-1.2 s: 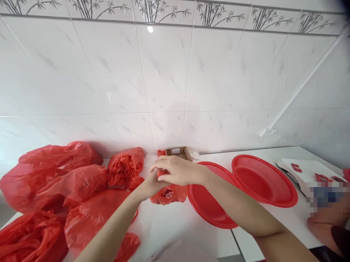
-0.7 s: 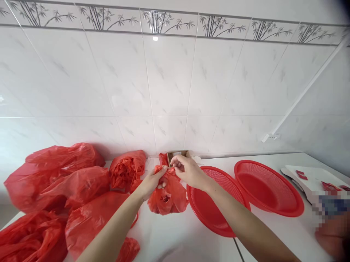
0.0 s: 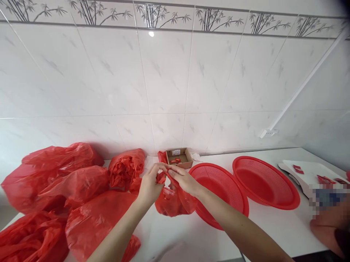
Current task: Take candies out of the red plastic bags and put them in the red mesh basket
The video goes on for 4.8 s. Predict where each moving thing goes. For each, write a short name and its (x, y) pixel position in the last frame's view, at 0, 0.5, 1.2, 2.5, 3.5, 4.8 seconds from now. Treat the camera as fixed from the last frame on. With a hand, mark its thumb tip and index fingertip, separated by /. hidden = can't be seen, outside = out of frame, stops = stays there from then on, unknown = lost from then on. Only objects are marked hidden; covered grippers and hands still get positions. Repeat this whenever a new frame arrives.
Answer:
red plastic bag: (174, 199) (167, 177) (166, 209) hidden hidden outside
red mesh basket: (218, 196) (218, 196) (218, 196) (218, 196) (218, 196) (217, 178)
left hand: (161, 180)/(167, 172) (149, 196)/(154, 198) (157, 226)/(165, 237) unknown
right hand: (169, 170)/(164, 172) (190, 159)/(191, 165) (157, 207)/(159, 218) (172, 214)/(174, 222) (220, 194)/(219, 190) (221, 203)/(233, 197)

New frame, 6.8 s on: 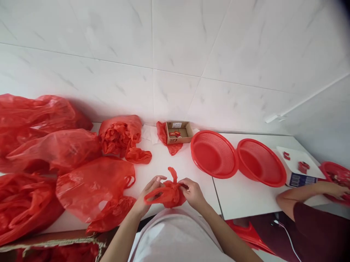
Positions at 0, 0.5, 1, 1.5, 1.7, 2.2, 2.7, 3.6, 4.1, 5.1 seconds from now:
red plastic bag: (170, 194) (183, 185) (179, 190) (188, 183) (187, 182) (185, 190) (182, 193) (186, 191) stops
red and orange snack packet: hidden hidden hidden hidden hidden (189, 189) (185, 191) (178, 194) stops
left hand: (162, 180)/(168, 180) (163, 185)/(161, 190) (172, 190)/(176, 182) (171, 177)/(171, 180) (176, 175)/(174, 180) (156, 176)/(159, 172) (176, 199)/(175, 193) (165, 191)/(169, 178) (171, 189)/(176, 175) (168, 187)/(170, 172)
right hand: (182, 187)/(176, 188) (200, 180)/(196, 180) (182, 186)/(182, 180) (204, 176)/(203, 172) (182, 184)/(179, 185) (190, 194)/(191, 184) unknown

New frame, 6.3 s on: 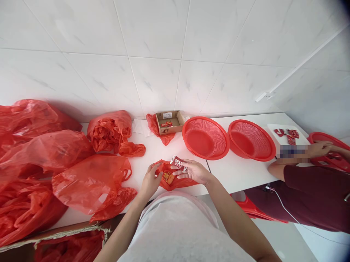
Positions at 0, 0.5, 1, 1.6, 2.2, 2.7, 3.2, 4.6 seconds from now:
dark red candy packet: (178, 164) (173, 170) (170, 166) (176, 165) (170, 169) stops
small red wrapped candy: hidden hidden hidden hidden hidden (173, 174) (174, 167) hidden
left hand: (161, 172)/(163, 162) (166, 166)/(167, 168) (162, 164)/(161, 169) (163, 167)/(162, 163) (160, 173)/(159, 165) (163, 172)/(162, 166) (171, 168)/(169, 163) (168, 175)/(163, 171)
right hand: (181, 161)/(174, 161) (177, 168)/(171, 170) (177, 166)/(174, 171) (181, 168)/(179, 172) (176, 166)/(174, 167) (175, 173)/(176, 172) (181, 165)/(180, 164) (177, 175)/(177, 171)

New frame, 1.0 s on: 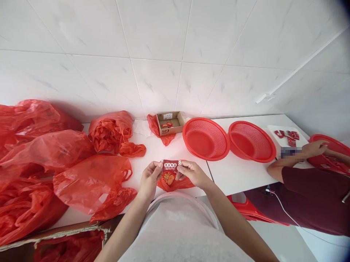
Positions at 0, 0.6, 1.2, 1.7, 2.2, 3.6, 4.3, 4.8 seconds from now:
red plastic bag: (176, 183) (176, 183) (178, 176) (179, 175) (179, 183) (181, 175) (180, 183) (180, 183)
small red wrapped candy: hidden hidden hidden (173, 174) (174, 167) hidden hidden hidden
left hand: (163, 164)/(161, 169) (163, 167)/(162, 163) (161, 174)/(159, 165) (163, 172)/(162, 166) (171, 167)/(169, 163) (169, 175)/(164, 171) (169, 165)/(168, 170) (167, 166)/(168, 172)
right hand: (177, 166)/(174, 172) (182, 168)/(180, 172) (177, 167)/(175, 168) (175, 173)/(176, 173) (181, 165)/(180, 164) (177, 176)/(177, 171) (177, 168)/(177, 167) (179, 163)/(179, 169)

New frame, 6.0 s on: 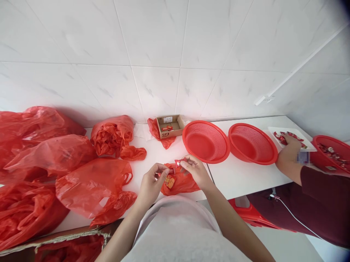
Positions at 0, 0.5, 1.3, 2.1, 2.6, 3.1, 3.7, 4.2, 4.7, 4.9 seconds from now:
red plastic bag: (179, 182) (178, 178) (175, 174) (172, 184) (170, 182) (169, 182) (172, 180) (173, 200) (165, 199) (161, 200)
small red wrapped candy: (179, 162) (184, 168) hidden hidden hidden hidden hidden hidden hidden hidden
left hand: (167, 170)/(167, 173) (166, 181)/(162, 170) (151, 165)/(154, 170) (153, 180)/(154, 173) (149, 178)/(149, 170) (142, 174)/(145, 178) (141, 179)/(137, 184) (173, 192)/(172, 171) (162, 171)/(168, 179) (166, 174)/(172, 179)
right hand: (182, 163)/(182, 166) (192, 168)/(190, 167) (199, 168)/(198, 166) unknown

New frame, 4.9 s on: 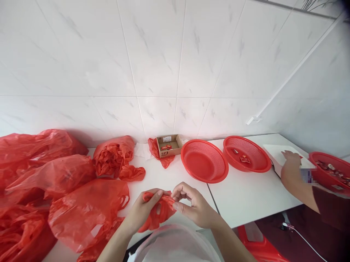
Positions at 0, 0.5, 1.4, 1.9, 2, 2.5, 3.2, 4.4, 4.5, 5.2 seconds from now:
red plastic bag: (157, 211) (166, 208) (166, 202) (167, 195) (171, 189) (173, 188) (167, 189) outside outside outside
left hand: (163, 191)/(170, 197) (158, 202)/(165, 199) (159, 191)/(165, 182) (154, 192)/(164, 186) (153, 197)/(162, 191) (153, 204)/(157, 187) (145, 192)/(162, 191) outside outside outside
right hand: (173, 201)/(172, 199) (167, 189)/(159, 189) (173, 180)/(176, 184) (187, 162)/(189, 169) (192, 158)/(196, 166) (192, 159)/(194, 164) (186, 168)/(190, 175) (149, 196)/(151, 197) (150, 196)/(152, 197) (154, 198)/(157, 200)

